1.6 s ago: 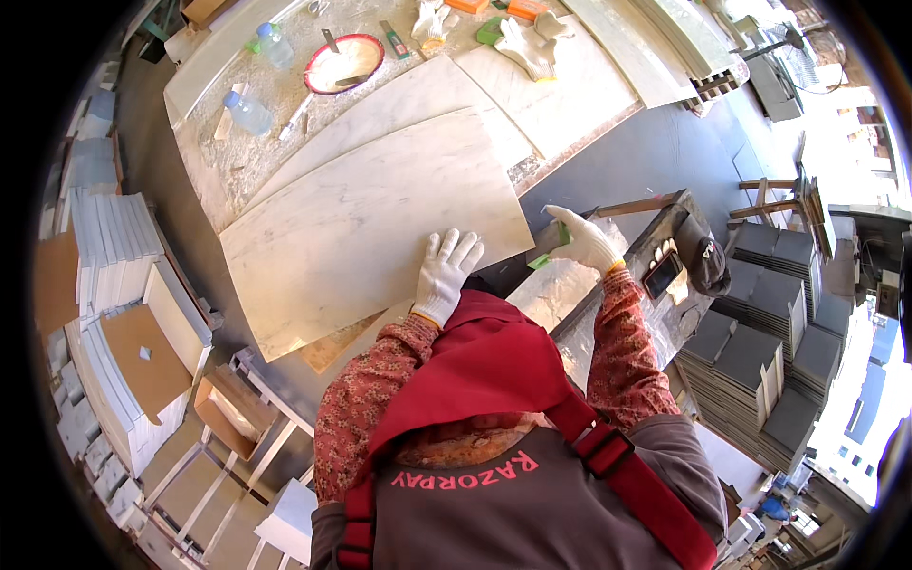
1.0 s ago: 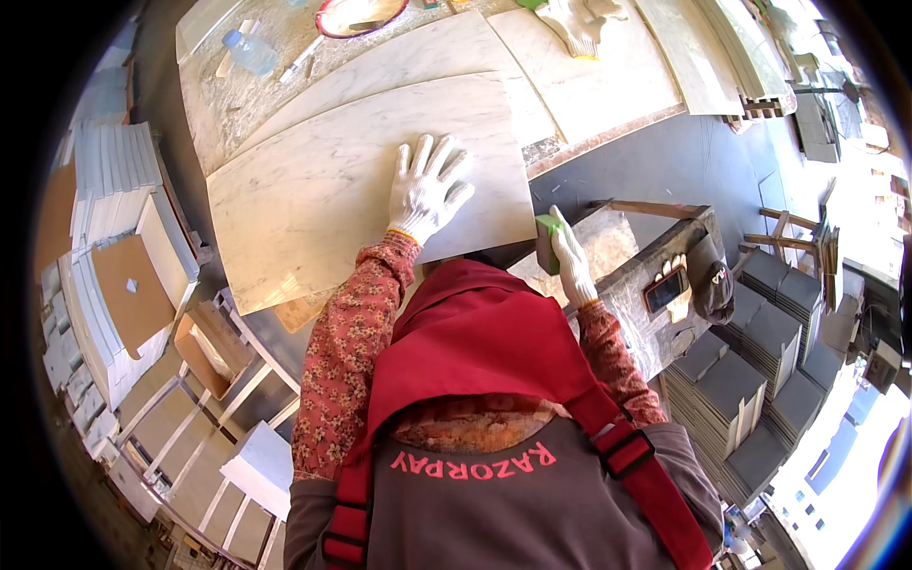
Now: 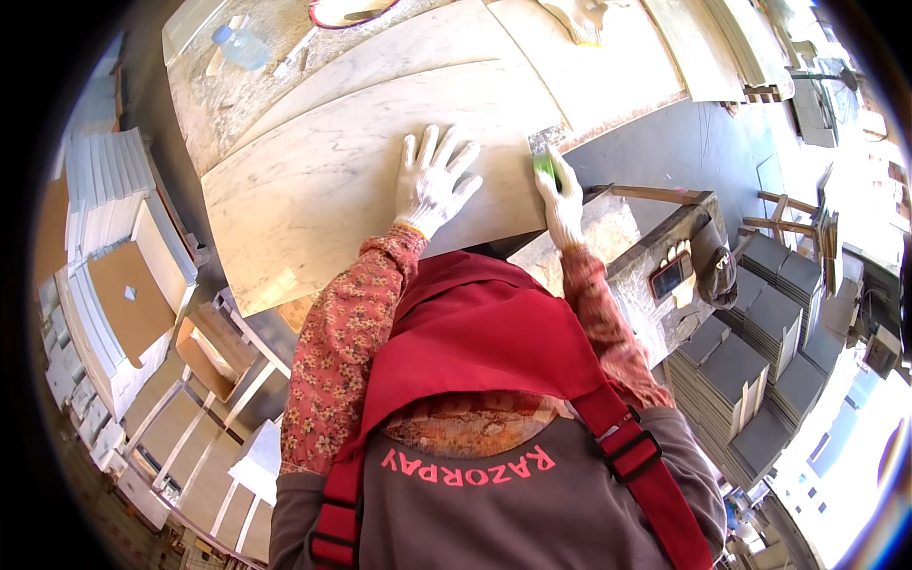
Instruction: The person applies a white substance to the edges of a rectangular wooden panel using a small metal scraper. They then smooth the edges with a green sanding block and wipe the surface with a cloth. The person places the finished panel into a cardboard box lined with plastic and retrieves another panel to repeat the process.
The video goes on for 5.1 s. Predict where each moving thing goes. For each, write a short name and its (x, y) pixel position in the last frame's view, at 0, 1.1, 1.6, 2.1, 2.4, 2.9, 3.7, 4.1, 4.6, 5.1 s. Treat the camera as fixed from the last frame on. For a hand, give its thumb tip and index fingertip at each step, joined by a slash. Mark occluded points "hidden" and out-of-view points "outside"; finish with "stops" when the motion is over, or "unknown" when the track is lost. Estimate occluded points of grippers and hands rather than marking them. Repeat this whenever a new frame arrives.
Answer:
white marble panel: (370, 174) (380, 179) (379, 179) (385, 175) (388, 172) (392, 171) (397, 173) (399, 173) (395, 172) (372, 173)
green sanding block: (544, 168) (557, 242) (559, 226) (536, 234) (561, 230) (557, 251) (540, 210) (535, 213) (582, 138) (545, 31)
left hand: (474, 176)/(472, 143) (457, 170)/(465, 138) (456, 163)/(464, 132) (456, 163)/(463, 133) (454, 163)/(462, 134) (453, 164)/(461, 134) (440, 171)/(446, 141) (434, 170)/(442, 139) (500, 210)/(508, 174) (496, 268)/(515, 242)
right hand: (540, 186)/(551, 162) (579, 231)/(578, 227) (566, 215)/(581, 222) (530, 220)/(555, 227) (566, 222)/(580, 226) (560, 239)/(575, 232) (535, 214)/(545, 191) (529, 213)/(538, 192) (572, 134)/(591, 123) (480, 148)/(486, 103)

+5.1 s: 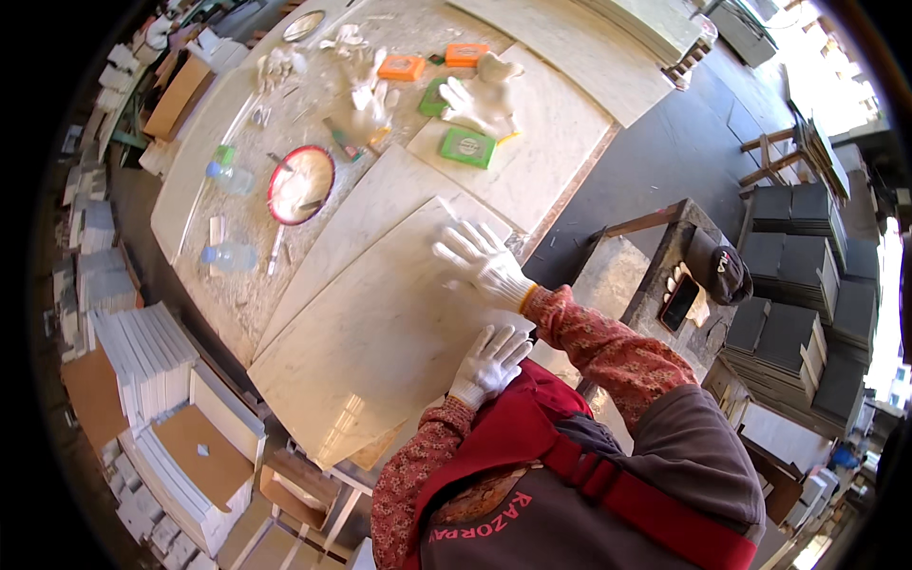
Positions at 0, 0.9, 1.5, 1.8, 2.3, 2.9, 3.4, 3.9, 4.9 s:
white marble panel: (385, 325) (388, 324) (386, 328) (383, 336) (387, 325) (389, 330) (403, 314) (393, 330) (384, 326)
green sanding block: (466, 147) (466, 147) (466, 147) (466, 147) (459, 146) (567, 320) (511, 330) (536, 320) (545, 335)
left hand: (516, 370)/(524, 343) (289, 412)/(286, 405) (305, 425)/(292, 424) (351, 370)/(323, 355) (382, 307)/(358, 294) (380, 307)/(356, 293) (373, 299)/(349, 285) (375, 300)/(351, 286) (381, 303)/(356, 289)
right hand: (458, 285)/(445, 246) (559, 342)/(569, 315) (527, 361)/(525, 344) (573, 288)/(582, 270) (463, 162)/(461, 132) (573, 303)/(589, 295) (517, 320)/(538, 312) (541, 315)/(560, 308) (544, 322)/(556, 311)

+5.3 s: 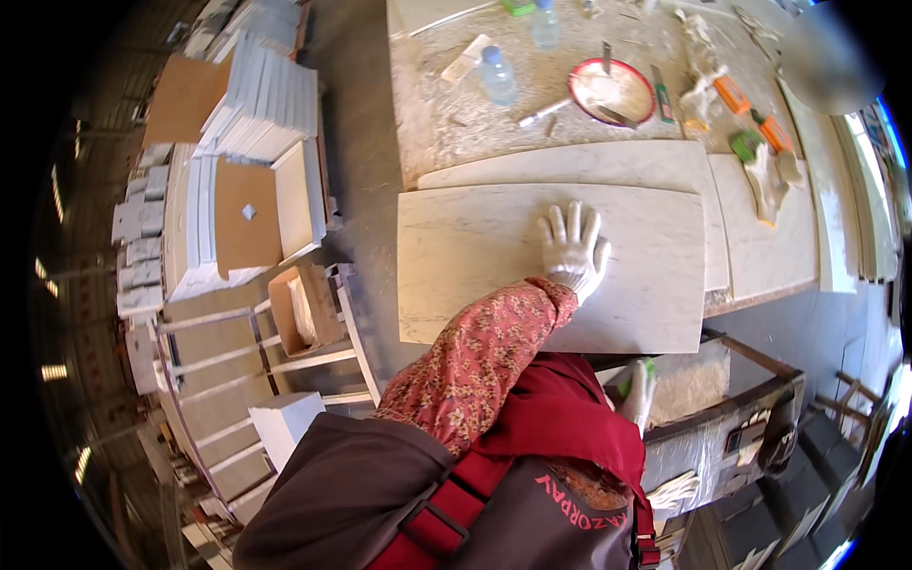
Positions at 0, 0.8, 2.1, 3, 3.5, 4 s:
white marble panel: (549, 265) (540, 268) (289, 286) (279, 238) (281, 208) (292, 203)
green sanding block: (637, 376) (763, 225) hidden hidden hidden hidden
left hand: (606, 243)/(594, 211) (425, 269)/(400, 263) (245, 314)/(265, 316) (284, 329)/(292, 324) (291, 278)/(296, 274) (300, 259)/(307, 258)
right hand: (650, 364)/(661, 361) (697, 291)/(711, 287) (408, 217)/(424, 212) (293, 148)/(305, 143) (289, 133)/(301, 128) (296, 136)/(305, 133)

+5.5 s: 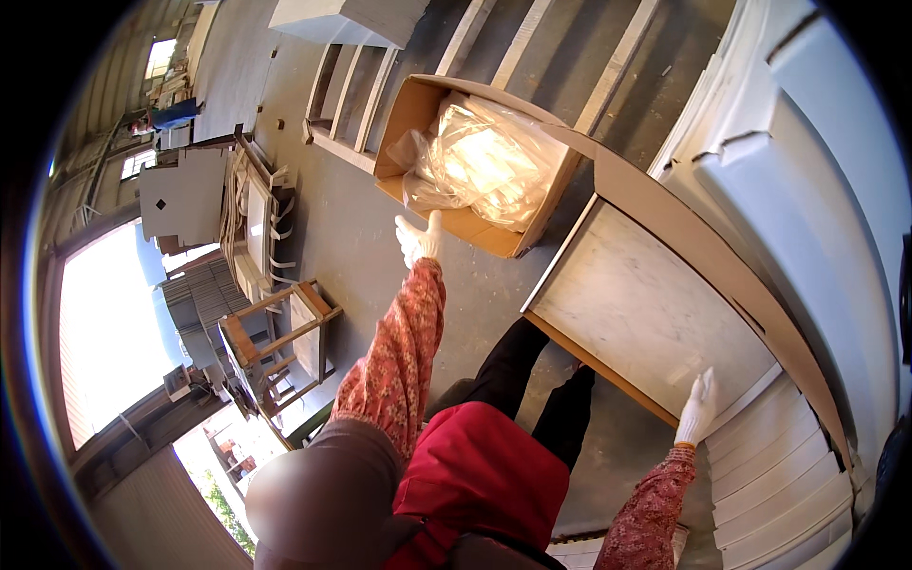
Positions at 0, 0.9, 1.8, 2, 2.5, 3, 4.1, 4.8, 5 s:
clear plastic sheet: hidden (433, 171) (466, 150) (463, 173) (474, 159) (486, 148) (613, 263) (611, 279) (616, 283)
left hand: (440, 212)/(400, 214) (422, 190)/(398, 182) (453, 216)/(468, 231) (445, 207)/(454, 215) (476, 208)/(483, 217) (350, 198)/(354, 198) (554, 259)/(557, 252) (631, 392)/(641, 369) (620, 399)/(634, 376)
right hand: (700, 380)/(711, 373) (515, 225)/(516, 224) (480, 210)/(484, 221) (505, 200)/(503, 209) (489, 212)/(492, 217) (663, 280)/(663, 275) (703, 409)/(701, 403) (656, 385)/(646, 369) (651, 373)/(644, 368)

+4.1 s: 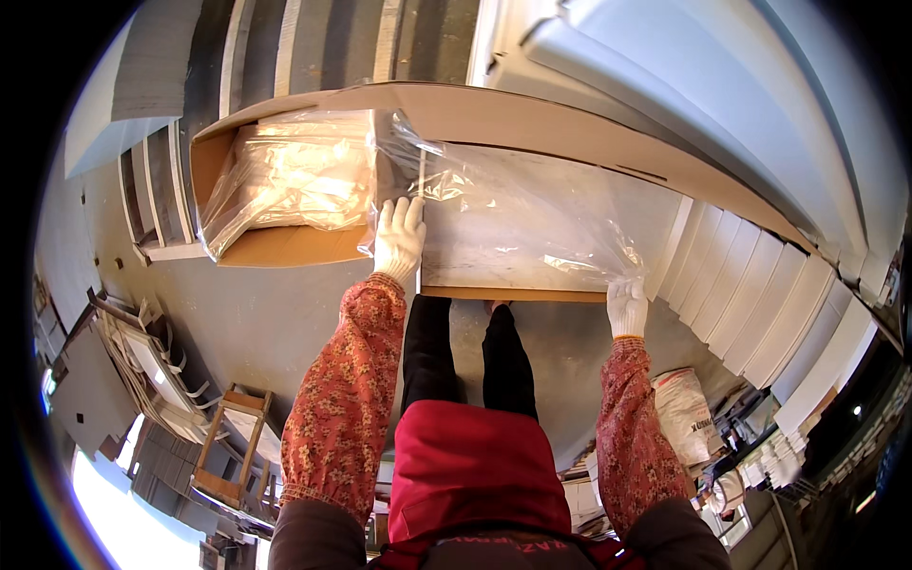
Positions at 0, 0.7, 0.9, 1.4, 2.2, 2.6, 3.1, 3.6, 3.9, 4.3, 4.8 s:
clear plastic sheet: (477, 197) (493, 215) (500, 216) (505, 236) (460, 219) (522, 225) (544, 230) (556, 228) (563, 230) (559, 225) (568, 224)
left hand: (418, 226)/(417, 218) (566, 302)/(562, 275) (560, 313)/(559, 285) (577, 294)/(568, 288) (153, 245)/(158, 240) (207, 230)/(178, 238) (433, 243)/(448, 223) (458, 292)/(444, 276) (501, 247)/(498, 214) (475, 238)/(464, 202) (478, 244)/(468, 207)
right hand: (641, 276)/(635, 271) (586, 282)/(566, 272) (574, 273)/(564, 272) (590, 270)/(574, 286) (653, 256)/(651, 259) (665, 252)/(671, 254) (597, 257)/(592, 247) (607, 298)/(612, 287) (643, 253)/(655, 246) (632, 234)/(658, 223) (644, 245)/(671, 242)

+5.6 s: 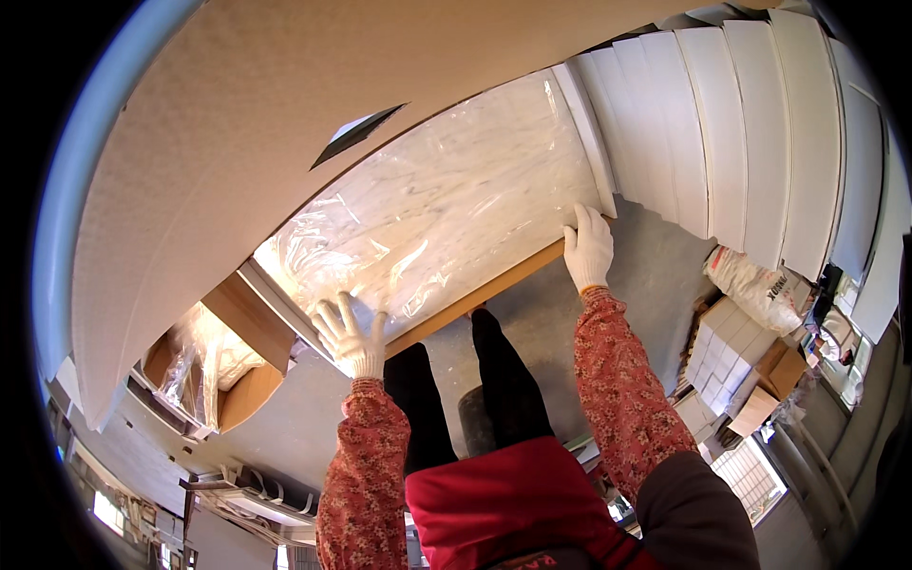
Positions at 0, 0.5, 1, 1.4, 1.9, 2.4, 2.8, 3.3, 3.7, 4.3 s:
clear plastic sheet: (430, 214) (416, 234) stops
left hand: (381, 315)/(340, 292) (376, 329)/(344, 297) (320, 431)/(306, 412) (342, 489)/(335, 474) (335, 530)/(330, 517) (298, 537)/(296, 527) (302, 533)/(305, 527) (229, 513)/(226, 510) (144, 468)/(149, 461) (101, 419)/(106, 415)
right hand: (567, 225)/(581, 203) (560, 227)/(576, 200) (525, 404)/(528, 390) (467, 442)/(463, 435) (457, 431)/(461, 440) (335, 491)/(343, 491) (291, 494)/(297, 481) (172, 448)/(179, 442) (119, 402)/(121, 388) (107, 346)/(114, 336)

